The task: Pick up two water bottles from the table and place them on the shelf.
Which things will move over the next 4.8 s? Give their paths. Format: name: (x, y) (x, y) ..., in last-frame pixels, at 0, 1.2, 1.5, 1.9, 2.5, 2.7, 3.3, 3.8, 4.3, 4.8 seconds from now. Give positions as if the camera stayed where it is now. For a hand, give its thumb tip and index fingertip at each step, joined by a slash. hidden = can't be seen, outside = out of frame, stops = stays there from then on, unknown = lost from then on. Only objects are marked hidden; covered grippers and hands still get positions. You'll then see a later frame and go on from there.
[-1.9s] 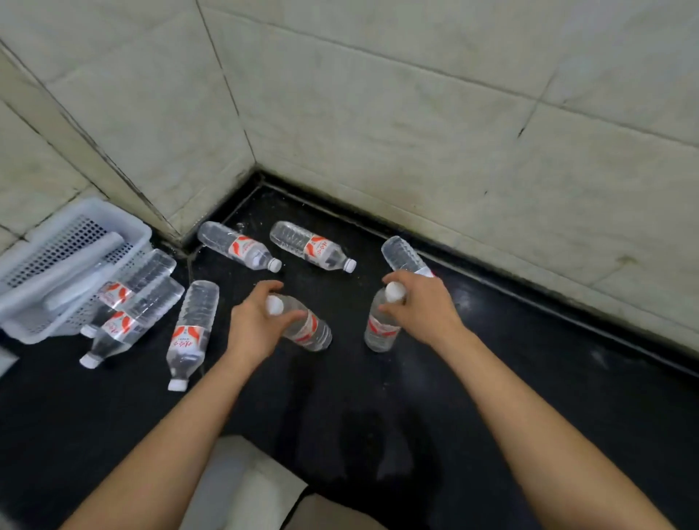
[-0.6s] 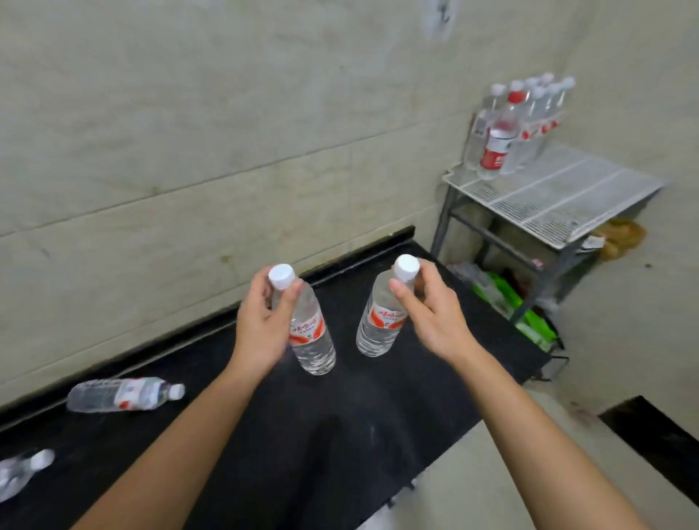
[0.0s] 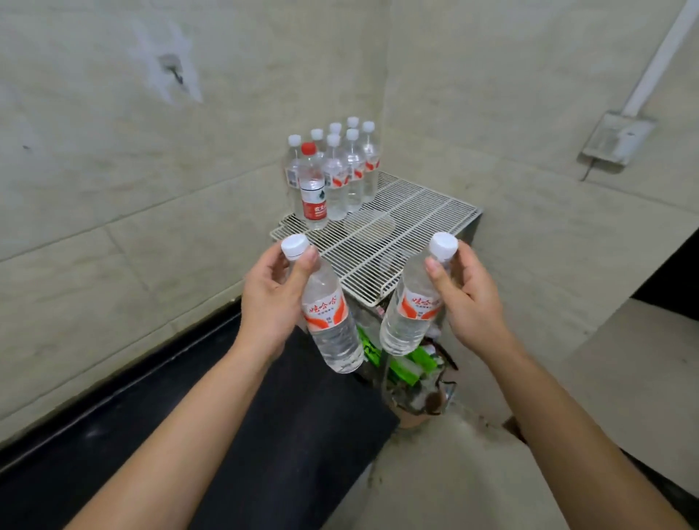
clear water bottle with white cap: (327, 309) (345, 185) (335, 196) (325, 203) (331, 195) stops
clear water bottle with white cap: (417, 298) (360, 181) (352, 187) (343, 196) (350, 184) stops
left hand: (314, 250)/(311, 241) (339, 159)/(331, 155) (354, 206)/(311, 198) (344, 226)/(326, 223) (316, 247)/(288, 244) (286, 276)/(245, 283) outside unknown
right hand: (430, 258)/(428, 242) (356, 158)/(345, 150) (362, 198)/(355, 184) (355, 217)/(348, 208) (345, 212)/(345, 190) (316, 246)/(300, 233) outside outside unknown

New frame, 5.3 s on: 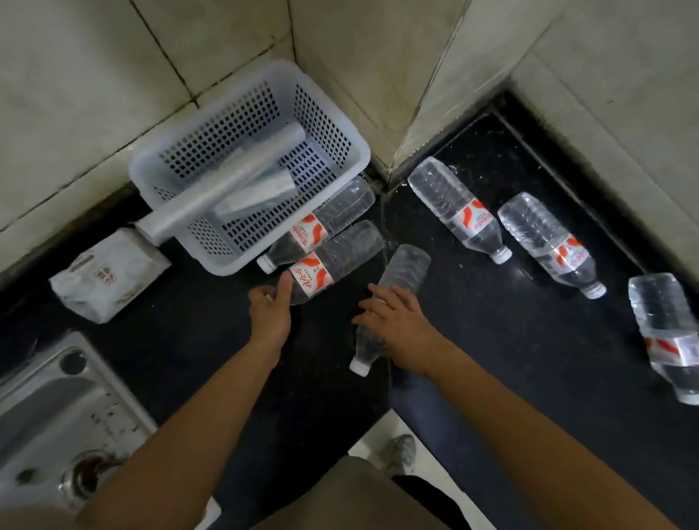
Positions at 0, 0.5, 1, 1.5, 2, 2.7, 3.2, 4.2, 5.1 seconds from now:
clear water bottle with white cap: (325, 266) (341, 269) (403, 364) (412, 331) outside outside hidden hidden outside
clear water bottle with white cap: (390, 306) (410, 310) (505, 379) (504, 400) outside hidden hidden hidden outside
left hand: (286, 274)/(278, 290) (301, 278)/(293, 286) (423, 332)/(409, 303) (450, 290)/(430, 279) outside unknown
right hand: (379, 344)/(352, 314) (386, 348)/(381, 302) (506, 377)/(531, 350) (491, 396)/(514, 373) outside unknown

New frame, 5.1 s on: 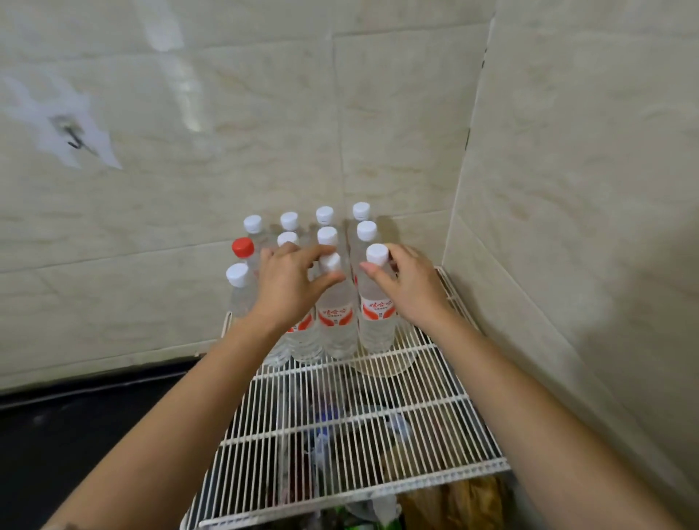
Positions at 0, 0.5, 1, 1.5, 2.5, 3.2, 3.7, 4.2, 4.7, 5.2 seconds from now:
left hand: (343, 273)/(331, 248) (341, 279)/(327, 247) (170, 437)/(131, 398) unknown
right hand: (363, 262)/(375, 260) (362, 262)/(389, 236) (250, 360)/(265, 309) outside outside outside outside outside outside outside

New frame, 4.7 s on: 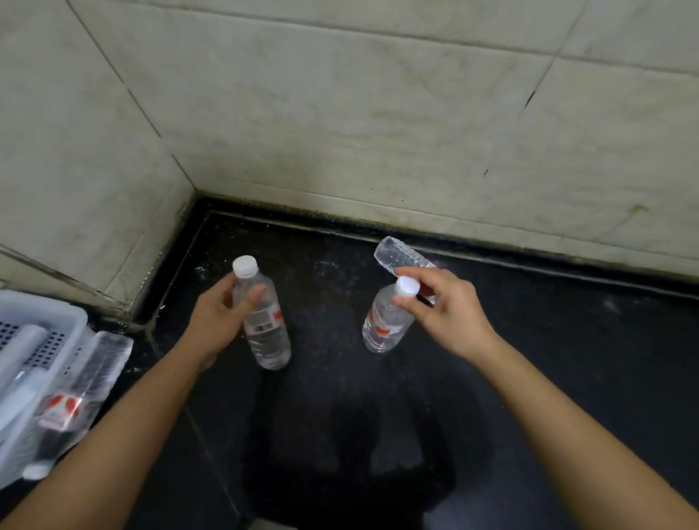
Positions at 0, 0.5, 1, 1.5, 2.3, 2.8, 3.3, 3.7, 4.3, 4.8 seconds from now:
clear water bottle with white cap: (262, 316) (328, 340) (343, 328) (347, 325) hidden hidden hidden hidden outside outside
clear water bottle with white cap: (389, 317) (423, 332) (421, 329) (432, 328) hidden hidden hidden hidden outside outside
left hand: (265, 286)/(264, 275) (330, 330)/(329, 305) (361, 310)/(356, 299) (372, 307)/(373, 291) unknown
right hand: (397, 300)/(395, 274) (431, 309)/(433, 287) (415, 325)/(440, 283) (436, 319)/(473, 300) unknown

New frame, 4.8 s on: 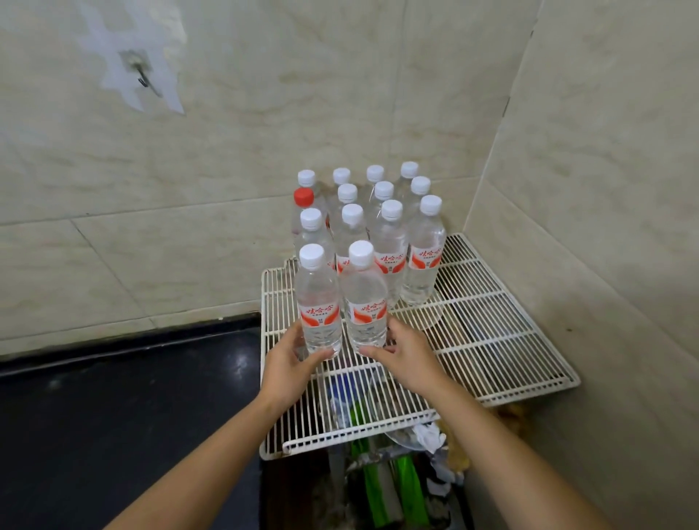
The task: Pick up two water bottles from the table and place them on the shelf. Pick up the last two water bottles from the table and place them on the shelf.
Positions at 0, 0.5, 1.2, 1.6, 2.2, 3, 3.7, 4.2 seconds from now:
clear water bottle with white cap: (365, 301) (360, 286) (351, 291) hidden hidden hidden hidden hidden
left hand: (332, 352)/(320, 324) (333, 337)/(319, 311) outside outside unknown
right hand: (358, 348)/(367, 315) (350, 331)/(366, 302) (132, 364)/(140, 294) outside outside outside outside outside

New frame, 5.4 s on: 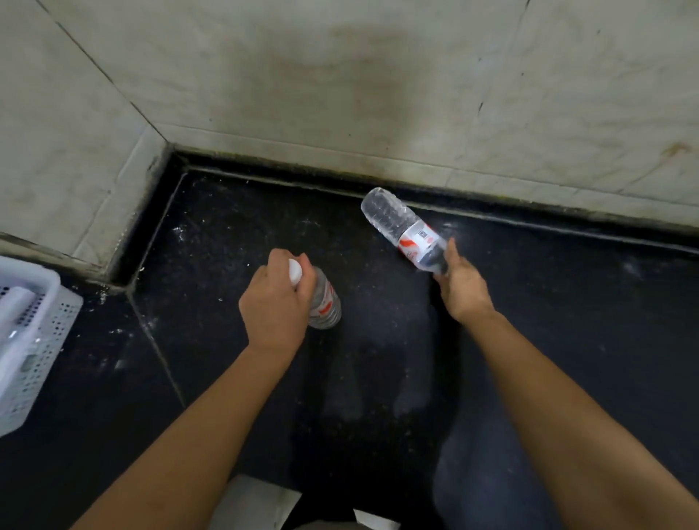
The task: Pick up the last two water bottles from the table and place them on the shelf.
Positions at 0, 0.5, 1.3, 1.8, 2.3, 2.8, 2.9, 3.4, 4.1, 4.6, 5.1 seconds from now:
clear water bottle with white cap: (315, 295) (283, 284) (337, 295) (334, 294) (562, 416) hidden hidden hidden hidden hidden hidden
clear water bottle with white cap: (408, 233) (433, 289) (433, 334) (442, 349) outside hidden hidden hidden hidden hidden hidden
left hand: (303, 257)/(288, 269) (239, 231)/(226, 247) (362, 278)/(350, 264) (355, 262)/(352, 257) outside/(635, 327) unknown
right hand: (439, 277)/(456, 238) (433, 230)/(446, 225) (390, 333)/(440, 299) (418, 357)/(448, 329) outside unknown

